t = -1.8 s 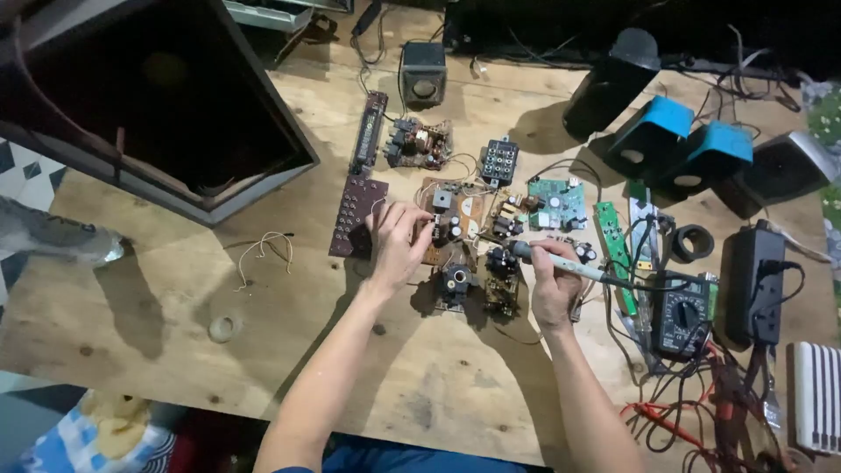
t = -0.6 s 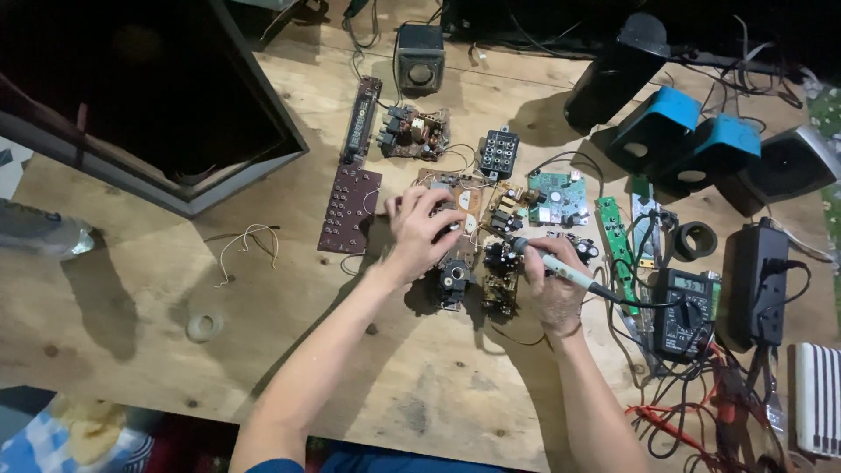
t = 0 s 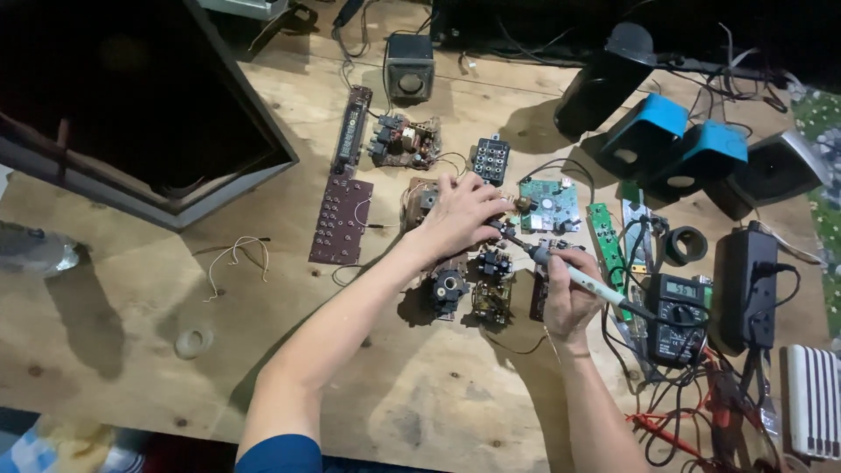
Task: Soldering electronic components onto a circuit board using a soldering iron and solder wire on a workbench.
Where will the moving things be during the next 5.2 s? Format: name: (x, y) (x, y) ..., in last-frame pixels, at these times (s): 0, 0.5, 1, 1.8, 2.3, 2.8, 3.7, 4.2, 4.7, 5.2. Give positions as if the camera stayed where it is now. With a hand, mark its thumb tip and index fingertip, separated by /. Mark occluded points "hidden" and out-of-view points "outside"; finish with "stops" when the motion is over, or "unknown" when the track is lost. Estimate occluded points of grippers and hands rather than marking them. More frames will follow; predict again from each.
soldering iron with pale green handle: (569, 271) (579, 266) (576, 272) (553, 277) (590, 273) (565, 259) (581, 258) (574, 259) (566, 250) (565, 256)
left hand: (498, 236)/(505, 210) (496, 243)/(497, 221) (480, 221)/(473, 210) (474, 244)/(465, 244) (481, 247)/(480, 225) (484, 250)/(484, 234) (480, 211)/(474, 204) (493, 177)/(496, 152) (498, 206)/(499, 199) (501, 206)/(499, 200)
right hand: (556, 253)/(554, 253) (563, 245)/(559, 245) (567, 251)/(558, 249) (537, 256)/(533, 258) (576, 254)/(570, 253) (549, 241)/(548, 238) (564, 237)/(562, 234) (560, 243)/(561, 237) (545, 237)/(550, 226) (555, 238)/(556, 232)

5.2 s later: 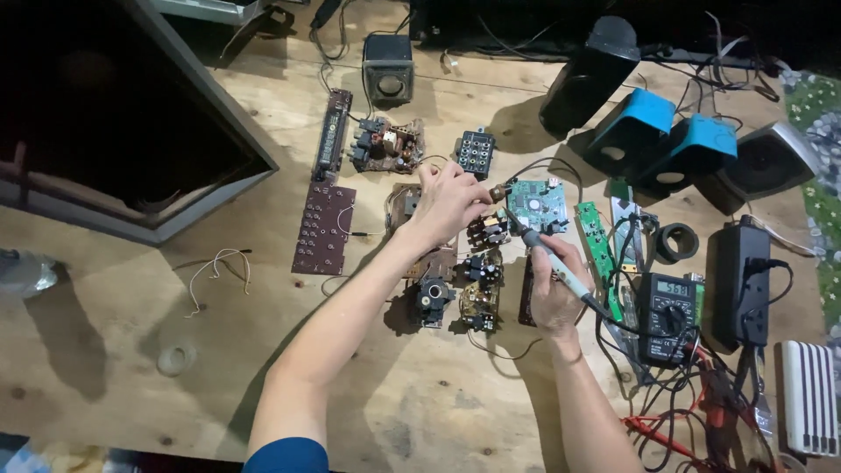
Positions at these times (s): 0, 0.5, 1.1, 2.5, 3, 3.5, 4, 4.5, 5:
soldering iron with pale green handle: (552, 260) (551, 267) (537, 284) stops
left hand: (487, 209)/(485, 202) (492, 214)/(488, 205) (462, 232)/(457, 230) (463, 249)/(455, 250) stops
right hand: (541, 242)/(542, 235) (538, 250)/(543, 247) (519, 266)/(517, 266) stops

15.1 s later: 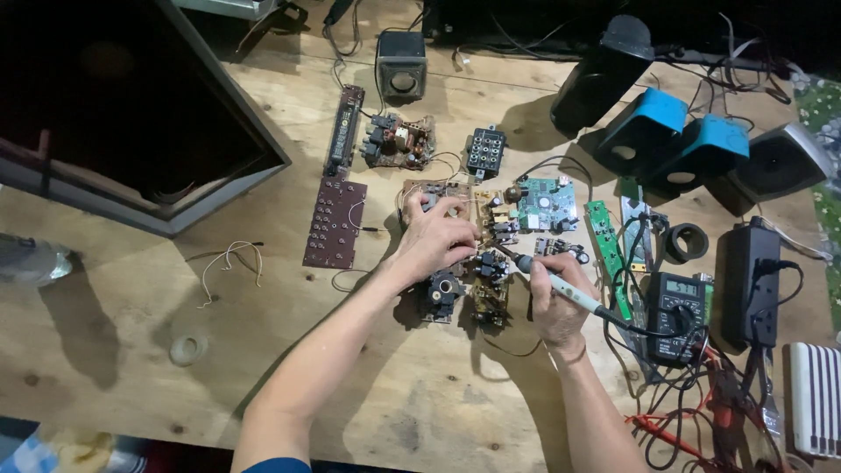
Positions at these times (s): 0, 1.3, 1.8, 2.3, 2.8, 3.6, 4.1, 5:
soldering iron with pale green handle: (552, 279) (549, 279) (548, 278) (547, 279) (550, 278) (562, 272) (556, 271) (584, 268)
right hand: (535, 259)/(533, 262) (533, 259)/(531, 263) (530, 259)/(529, 261) (529, 261)/(529, 263) (533, 259)/(531, 262) (543, 252)/(545, 254) (539, 251)/(541, 251) (573, 247)/(570, 247)

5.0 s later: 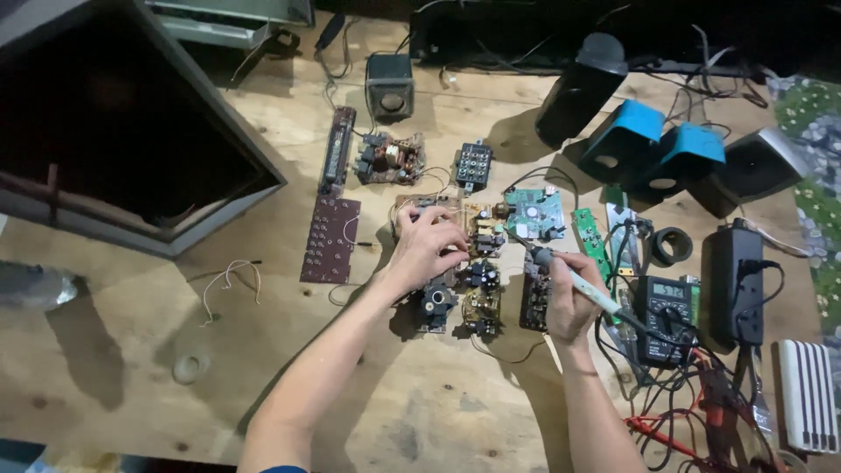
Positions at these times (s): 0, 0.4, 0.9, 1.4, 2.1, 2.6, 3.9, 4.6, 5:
soldering iron with pale green handle: (569, 275) (577, 275) (580, 275) (607, 279) (576, 249) (538, 277) (527, 278) stops
left hand: (466, 255)/(464, 251) (482, 261)/(482, 225) (482, 255)/(488, 223) (484, 256)/(485, 218) (464, 237)/(462, 208) (461, 250)/(454, 234) (463, 258)/(460, 250) stops
right hand: (557, 255)/(555, 255) (561, 251)/(555, 259) (564, 250)/(558, 259) (598, 259)/(583, 264) (563, 225)/(556, 228) (521, 257)/(515, 264) stops

